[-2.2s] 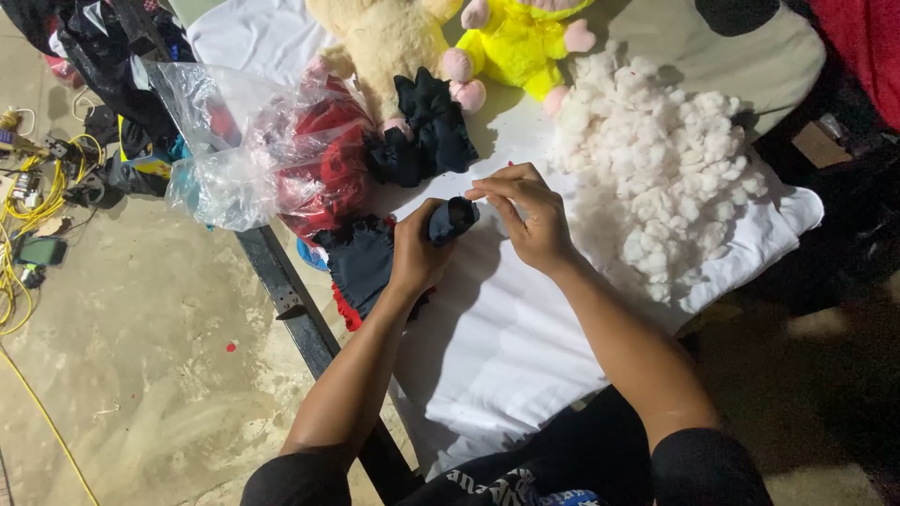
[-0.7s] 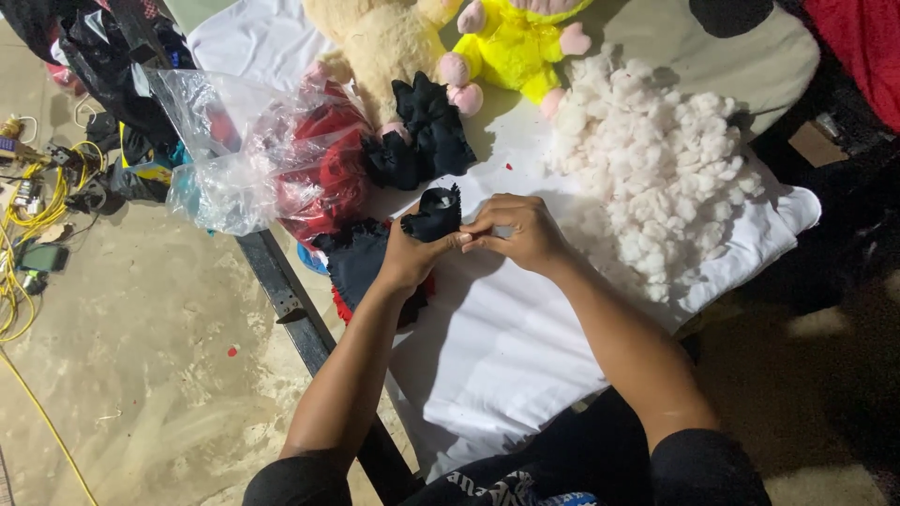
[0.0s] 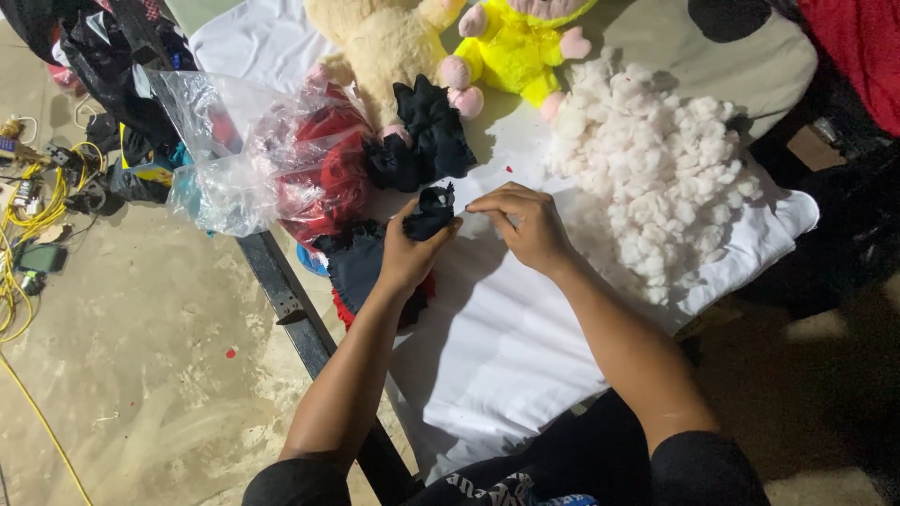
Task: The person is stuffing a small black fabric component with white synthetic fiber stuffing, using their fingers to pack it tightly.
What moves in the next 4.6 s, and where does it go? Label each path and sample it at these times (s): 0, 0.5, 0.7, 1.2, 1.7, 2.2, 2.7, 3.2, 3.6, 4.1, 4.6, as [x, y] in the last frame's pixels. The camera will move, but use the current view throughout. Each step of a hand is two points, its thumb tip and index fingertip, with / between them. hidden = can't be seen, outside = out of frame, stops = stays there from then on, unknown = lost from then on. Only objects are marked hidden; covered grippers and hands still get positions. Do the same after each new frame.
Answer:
small black fabric piece: [430, 212] [434, 213] [434, 213] [435, 214] [437, 216] [441, 218] [449, 224] stops
left hand: [462, 217]/[447, 212] [464, 219]/[447, 211] [464, 219]/[448, 213] [464, 218]/[449, 212] [464, 220]/[449, 212] [462, 226]/[450, 214] [460, 244]/[456, 216] [460, 246]/[458, 215] [457, 244]/[454, 215] stops
right hand: [485, 201]/[468, 209] [472, 215]/[482, 218] [475, 214]/[478, 214] [478, 216]/[471, 216] [469, 223]/[477, 220] [484, 199]/[471, 205] [468, 210]/[474, 214] [470, 211]/[470, 211] [513, 177]/[495, 161] [489, 227]/[485, 214] [458, 239]/[458, 216]

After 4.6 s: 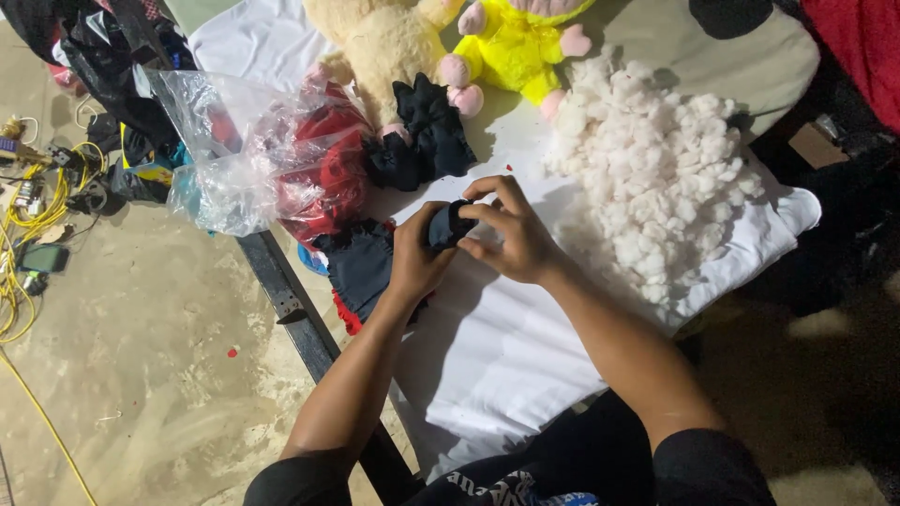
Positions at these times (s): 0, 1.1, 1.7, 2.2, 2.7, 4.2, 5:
small black fabric piece: [450, 225] [468, 219] [462, 218] [461, 216] [455, 215] [449, 220] [446, 226]
left hand: [461, 239]/[456, 210] [465, 244]/[452, 177] [465, 245]/[455, 181] [463, 243]/[449, 180] [458, 241]/[437, 180] [456, 241]/[442, 176] [460, 240]/[453, 189]
right hand: [457, 240]/[457, 217] [456, 235]/[474, 230] [464, 233]/[479, 236] [462, 229]/[477, 233] [459, 234]/[468, 209] [468, 239]/[454, 218] [483, 225]/[488, 223]

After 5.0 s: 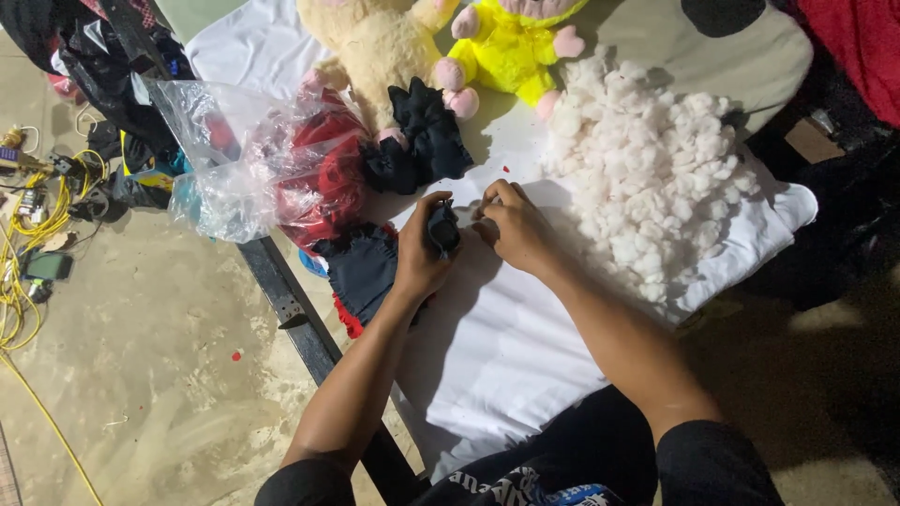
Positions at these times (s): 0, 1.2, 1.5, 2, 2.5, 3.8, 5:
left hand: [458, 243]/[450, 193] [467, 251]/[452, 204] [458, 245]/[439, 201] [462, 249]/[455, 211] stops
right hand: [481, 227]/[485, 226] [464, 226]/[468, 224] [469, 211]/[456, 214] [469, 214]/[458, 222] [456, 231]/[459, 233] [476, 245]/[459, 231] [490, 243]/[486, 228]

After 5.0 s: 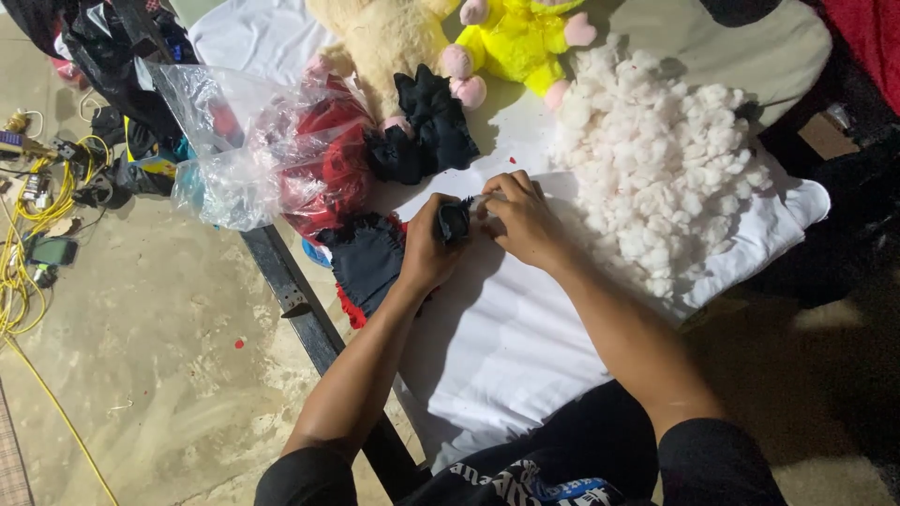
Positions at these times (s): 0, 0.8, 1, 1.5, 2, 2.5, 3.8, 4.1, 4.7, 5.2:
right hand: [495, 235]/[490, 220] [495, 190]/[483, 187] [484, 199]/[482, 203] [486, 200]/[467, 205] [481, 191]/[468, 197] [479, 193]/[473, 196] [478, 199]/[473, 201] [472, 203]/[468, 205] [472, 211]/[469, 203] [483, 195]/[472, 197]

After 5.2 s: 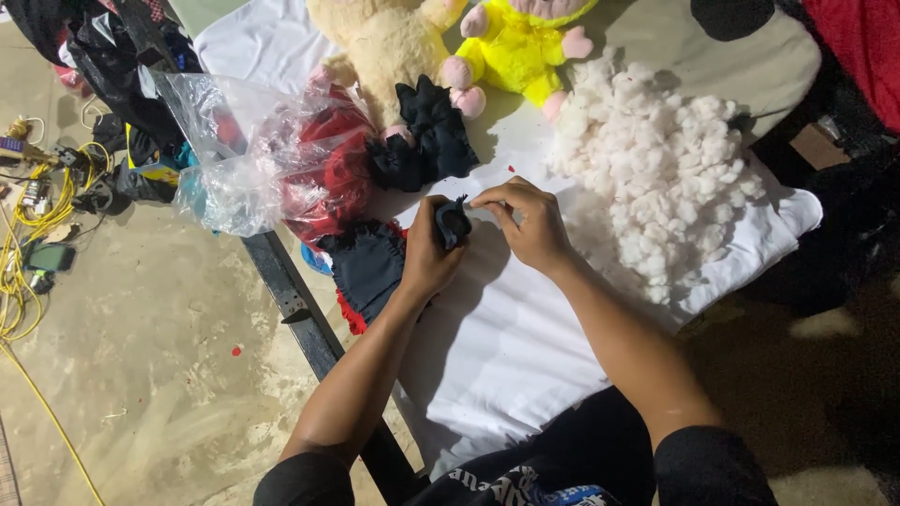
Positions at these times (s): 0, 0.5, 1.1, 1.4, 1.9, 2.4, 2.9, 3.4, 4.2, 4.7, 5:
right hand: [484, 201]/[474, 203] [475, 214]/[484, 215] [492, 192]/[474, 198] [481, 208]/[474, 207] [482, 203]/[484, 205] [487, 196]/[484, 192] [468, 225]/[472, 222] [462, 226]/[470, 225] [487, 205]/[468, 203] [486, 241]/[471, 209] [484, 227]/[471, 212]

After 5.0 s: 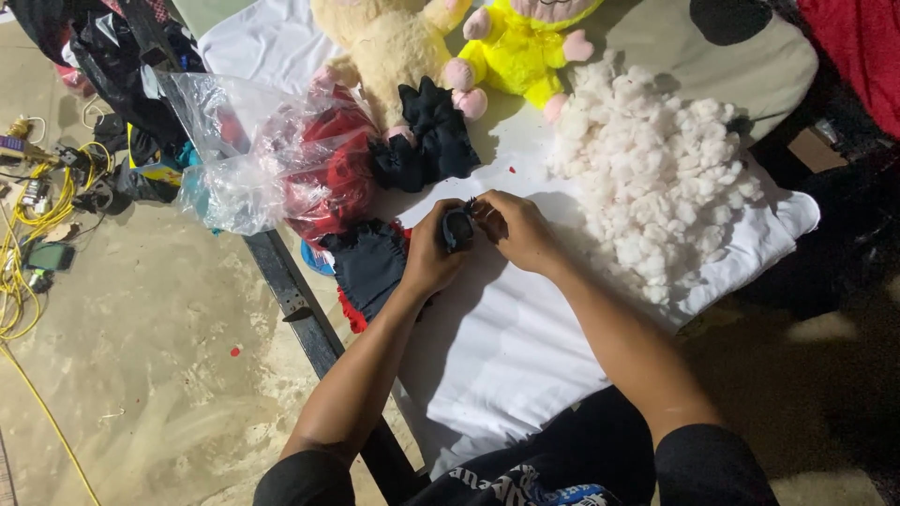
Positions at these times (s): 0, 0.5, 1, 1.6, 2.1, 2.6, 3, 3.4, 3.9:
small black fabric piece: [456, 229] [450, 224] [449, 223] [428, 214] [437, 218] [429, 211] [431, 213] stops
left hand: [470, 246]/[466, 208] [465, 240]/[458, 205] [465, 236]/[456, 203] [447, 216]/[439, 197] [464, 229]/[451, 209] [461, 217]/[457, 218] stops
right hand: [486, 226]/[473, 212] [494, 209]/[482, 205] [488, 226]/[476, 210] [512, 193]/[507, 185] [482, 233]/[469, 210] [483, 208]/[475, 205] [478, 223]/[478, 221] [491, 213]/[472, 213] [476, 226]/[481, 220]

